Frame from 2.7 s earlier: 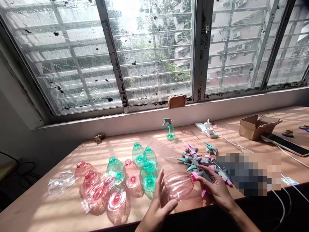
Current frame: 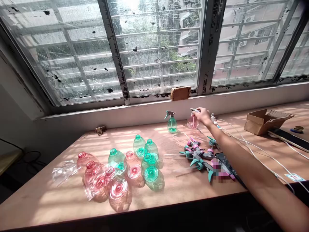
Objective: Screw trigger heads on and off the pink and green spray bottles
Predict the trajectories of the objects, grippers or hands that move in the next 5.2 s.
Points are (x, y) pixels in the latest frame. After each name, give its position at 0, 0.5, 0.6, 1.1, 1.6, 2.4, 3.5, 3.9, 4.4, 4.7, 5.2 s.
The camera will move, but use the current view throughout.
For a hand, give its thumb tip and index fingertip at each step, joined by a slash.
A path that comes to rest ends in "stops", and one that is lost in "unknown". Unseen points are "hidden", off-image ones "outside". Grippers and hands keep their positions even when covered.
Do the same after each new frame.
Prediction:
pink plastic bottle: (193, 122) (184, 125) stops
pink and grey trigger head: (195, 111) (185, 115) stops
green plastic bottle: (150, 169) (150, 169) (150, 169) (150, 169) (158, 165) (165, 168) (170, 172) (171, 167) (169, 167) (161, 168) (159, 169)
teal and grey trigger head: hidden hidden hidden (188, 153) (190, 152) (220, 137) (192, 158) (200, 152) (207, 159) (201, 160) (200, 164)
right hand: (192, 110)/(194, 110) (183, 116)/(185, 115) (183, 116)/(185, 114) (201, 135)/(200, 134) (189, 153)/(194, 155) (216, 137)/(215, 138) (190, 158)/(182, 153) (200, 153)/(195, 146) (203, 158)/(201, 151) (197, 161)/(192, 149) (192, 161)/(187, 155)

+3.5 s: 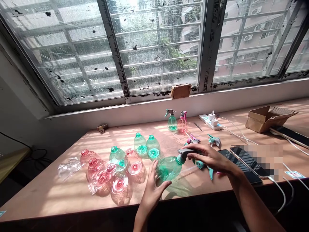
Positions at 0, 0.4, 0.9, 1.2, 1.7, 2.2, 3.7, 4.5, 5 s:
green plastic bottle: (168, 169) (169, 163) (165, 163) (157, 164) (155, 166) (159, 190) (143, 174) (138, 198) hidden
teal and grey trigger head: (189, 155) (196, 149) (202, 156) (196, 157) (194, 161) (203, 176) (190, 164) (192, 176) (194, 190)
left hand: (169, 179)/(159, 160) (165, 172)/(155, 154) (155, 173)/(147, 149) (154, 190)/(136, 149) (153, 186)/(131, 144) (156, 220)/(138, 162) (135, 182)/(133, 148) (125, 189)/(138, 166) (128, 166)/(140, 156)
right hand: (187, 155)/(180, 150) (197, 150)/(193, 144) (198, 155)/(197, 148) (192, 158)/(188, 146) (187, 157)/(184, 152) (196, 167)/(189, 165) (184, 171)/(181, 158) (183, 165)/(180, 172) (194, 179)/(181, 174)

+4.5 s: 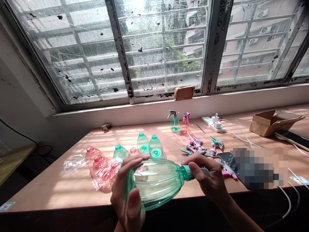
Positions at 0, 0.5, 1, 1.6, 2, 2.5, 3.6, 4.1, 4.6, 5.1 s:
green plastic bottle: hidden hidden (143, 182) (169, 133) (166, 132) stops
teal and grey trigger head: (198, 172) (201, 183) (191, 178) (171, 117) stops
green plastic bottle: (155, 147) (155, 147) (155, 147) (155, 147) (155, 147) (160, 153) (163, 143) (134, 140) (143, 149) (164, 162)
teal and grey trigger head: hidden hidden hidden hidden hidden hidden (188, 143) (225, 142) (213, 157) (206, 152)
left hand: (134, 182)/(145, 162) (135, 162)/(146, 154) (127, 188)/(137, 159) (142, 158)/(146, 150) (133, 153)/(136, 149) (146, 152)/(145, 144) (160, 157)/(147, 139) (125, 153)/(111, 135) (128, 157)/(123, 138) (150, 181)/(141, 145)
right hand: (188, 163)/(184, 170) (198, 177)/(185, 172) (189, 185)/(181, 170) (169, 121)/(172, 119) (165, 119)/(166, 115) (157, 145)/(156, 140) (184, 145)/(184, 144) (217, 144)/(218, 141) (211, 160)/(208, 156) (206, 149)/(207, 136)

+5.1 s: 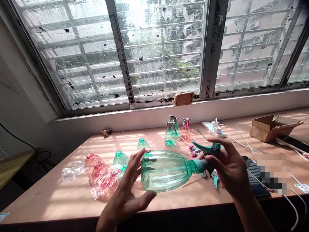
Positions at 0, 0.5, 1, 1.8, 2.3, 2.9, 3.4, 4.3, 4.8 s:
green plastic bottle: hidden (157, 174) (159, 178) (148, 175) (153, 172) (153, 162) (151, 182) (156, 191) (188, 152)
teal and grey trigger head: hidden hidden hidden hidden (190, 155) (199, 167) (206, 207) (209, 191) (203, 145)
left hand: (152, 190)/(142, 152) (149, 189)/(143, 159) (153, 204)/(145, 157) (125, 194)/(127, 144) (147, 193)/(144, 173) (152, 178)/(137, 147) (105, 185)/(142, 150) outside/(136, 164) (132, 163)/(114, 140)
right hand: (207, 156)/(207, 142) (193, 163)/(196, 141) (197, 173)/(201, 165) (194, 175)/(191, 161) (189, 164)/(182, 158) (181, 169)/(185, 159) (188, 206)/(186, 182) (189, 181)/(186, 181) (197, 145)/(200, 143)

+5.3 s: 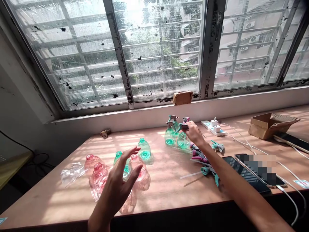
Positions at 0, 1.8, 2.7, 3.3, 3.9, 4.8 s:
pink plastic bottle: (139, 169) (170, 164) (146, 167) (163, 174) (166, 175) (154, 173)
pink and grey trigger head: hidden (196, 154) (237, 157) (212, 169) (206, 170) (194, 165)
left hand: (139, 164)/(138, 148) (176, 174)/(166, 159) (127, 165)/(131, 148) (154, 174)/(152, 154) (160, 176)/(156, 156) (136, 162)/(143, 155)
right hand: (181, 127)/(183, 126) (198, 160)/(194, 157) (245, 140)/(245, 140) (219, 154)/(219, 153) (217, 162)/(221, 161) (190, 176)/(200, 160)

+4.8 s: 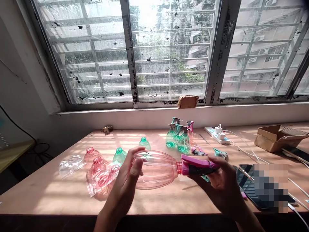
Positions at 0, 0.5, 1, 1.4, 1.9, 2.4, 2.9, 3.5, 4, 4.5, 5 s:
pink plastic bottle: (155, 170) (161, 173) (157, 175) (156, 180) (159, 176) (159, 171) (160, 162) (164, 161) (165, 162) (162, 177) (158, 175)
pink and grey trigger head: (198, 167) (204, 167) (207, 174) (209, 187) (211, 175) (203, 162) (204, 160) (206, 156) (213, 163) (214, 196) (206, 195)
left hand: (138, 156)/(145, 151) (143, 158)/(148, 152) (138, 154)/(146, 153) (138, 156)/(147, 157) (137, 164)/(144, 154) (152, 188)/(138, 146) (148, 187)/(139, 143) (152, 184)/(139, 143) (146, 169)/(147, 146) (137, 161)/(150, 150) (144, 153)/(153, 156)
right hand: (192, 178)/(206, 162) (199, 184)/(210, 148) (197, 193)/(217, 162) (200, 198)/(226, 189) (202, 191)/(225, 171) (200, 175)/(206, 139) (199, 170)/(207, 141) (201, 164)/(209, 138) (205, 175)/(221, 155) (207, 197)/(203, 189) (198, 198)/(189, 175)

